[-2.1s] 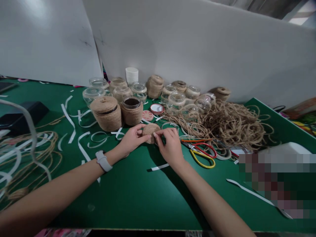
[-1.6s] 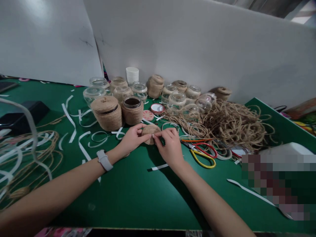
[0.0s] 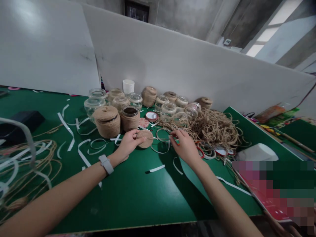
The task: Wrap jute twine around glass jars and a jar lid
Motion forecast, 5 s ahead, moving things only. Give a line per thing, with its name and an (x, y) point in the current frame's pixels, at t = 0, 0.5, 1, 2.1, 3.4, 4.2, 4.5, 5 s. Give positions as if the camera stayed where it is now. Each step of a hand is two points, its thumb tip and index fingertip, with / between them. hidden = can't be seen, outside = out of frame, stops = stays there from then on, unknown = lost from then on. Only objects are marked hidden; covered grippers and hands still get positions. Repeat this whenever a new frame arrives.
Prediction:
jute-wrapped jar lid: (145, 138) (144, 137) (146, 134) (148, 134) (147, 135) (147, 140) (148, 148) (149, 154)
yellow and red handled scissors: (198, 151) (188, 153) (189, 164) (161, 147) (162, 146) (176, 144) (178, 145) (183, 150)
left hand: (149, 138)/(145, 134) (147, 137)/(145, 133) (148, 136)/(146, 131) (149, 136)/(147, 131) (150, 138)/(148, 131) (150, 140)/(149, 137) (151, 148)/(154, 139) (148, 148)/(151, 142)
right hand: (171, 137)/(170, 136) (200, 159)/(194, 153) (191, 167)/(192, 169) (156, 152)/(166, 150) (161, 147)/(167, 148) (178, 147)/(181, 147) (183, 149)/(185, 149) (179, 155)/(181, 154)

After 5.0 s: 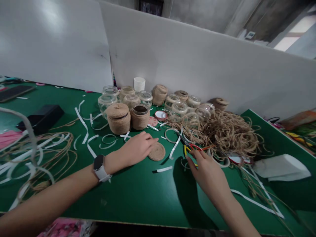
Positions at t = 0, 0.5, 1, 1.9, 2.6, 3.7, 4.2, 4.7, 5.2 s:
thin roll of white double-sided tape: (172, 136) (172, 136) (172, 136) (172, 136) (172, 130) (163, 141) (165, 144) stops
left hand: (156, 147)/(160, 142) (159, 175)/(163, 155) (158, 170)/(161, 145) (155, 181)/(156, 151) (159, 138)/(161, 132) (161, 134)/(154, 140) (163, 137)/(162, 143) (163, 138)/(164, 138) (162, 138)/(164, 144)
right hand: (188, 157)/(190, 156) (177, 167)/(176, 162) (160, 172)/(160, 159) (167, 179)/(167, 170) (174, 135)/(172, 138) (172, 136)/(166, 141) (177, 134)/(167, 140) (178, 132)/(171, 139) (177, 136)/(172, 145)

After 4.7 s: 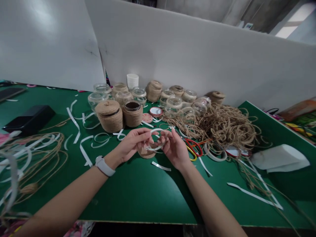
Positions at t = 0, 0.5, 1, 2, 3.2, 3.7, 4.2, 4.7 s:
thin roll of white double-sided tape: (157, 140) (158, 141) (159, 141) (161, 141) (161, 136) (161, 133) (163, 141) (165, 139)
left hand: (153, 134)/(156, 134) (153, 134)/(156, 141) (154, 138)/(154, 139) (154, 133)/(155, 133) (152, 135)/(149, 133) (153, 136)/(152, 134) (154, 138)/(153, 140) (152, 140)/(155, 142)
right hand: (170, 127)/(163, 135) (169, 131)/(164, 141) (168, 134)/(169, 138) (172, 131)/(171, 140) (157, 140)/(154, 141) (158, 139)/(156, 140) (156, 137)/(154, 142) (158, 136)/(158, 143)

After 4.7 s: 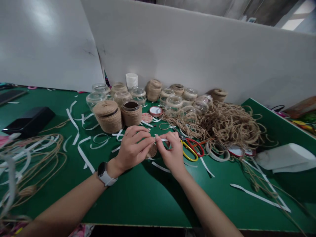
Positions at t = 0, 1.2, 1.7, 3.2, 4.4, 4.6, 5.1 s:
jute-wrapped jar lid: (151, 150) (151, 150) (151, 150) (145, 149) stops
thin roll of white double-sided tape: (164, 140) (171, 134) stops
left hand: (151, 141)/(154, 142) (155, 145)/(161, 127) (151, 140)/(158, 129) (143, 159)/(147, 150) (146, 164)/(147, 149) (146, 164)/(148, 149) (143, 157)/(146, 145)
right hand: (157, 136)/(157, 144) (160, 133)/(158, 133) (161, 132)/(160, 134) (151, 146)/(151, 151) (152, 146)/(150, 150) (155, 145)/(151, 150) (149, 145)/(153, 152)

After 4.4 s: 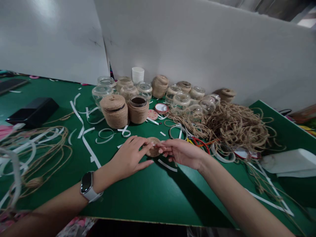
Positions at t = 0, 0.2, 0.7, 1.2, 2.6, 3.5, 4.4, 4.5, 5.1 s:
jute-wrapped jar lid: (154, 147) (153, 147) (153, 147) (153, 147) (153, 147) (156, 140) (159, 138) stops
left hand: (152, 161)/(153, 146) (152, 161)/(154, 146) (149, 154)/(152, 141) (147, 153)/(152, 142) (154, 163)/(156, 147) (160, 151)/(155, 131) (154, 137)/(151, 142) stops
right hand: (160, 144)/(158, 148) (164, 143)/(159, 147) (156, 142)/(159, 149) (156, 145)/(158, 149) (161, 135)/(169, 141) (169, 131)/(168, 137) (162, 137)/(159, 135) stops

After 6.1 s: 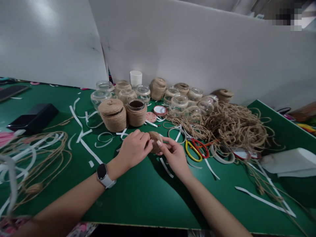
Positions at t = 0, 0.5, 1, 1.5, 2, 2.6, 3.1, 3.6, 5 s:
jute-wrapped jar lid: (155, 142) (156, 143) (156, 142) (155, 142) (156, 141) (155, 144) (154, 141) (156, 136) (154, 140)
left hand: (151, 140)/(147, 146) (153, 140)/(147, 145) (155, 138)/(148, 144) (154, 140)/(147, 144) (150, 134)/(146, 125) (159, 144)/(153, 140) (158, 139)/(154, 137) (154, 135)/(148, 126) (152, 145)/(148, 146)
right hand: (157, 142)/(155, 139) (159, 142)/(156, 139) (159, 141)/(157, 138) (159, 141)/(157, 140) (164, 138)/(161, 137) (157, 145)/(156, 144) (160, 142)/(160, 146) (161, 140)/(161, 142) (157, 148)/(153, 144)

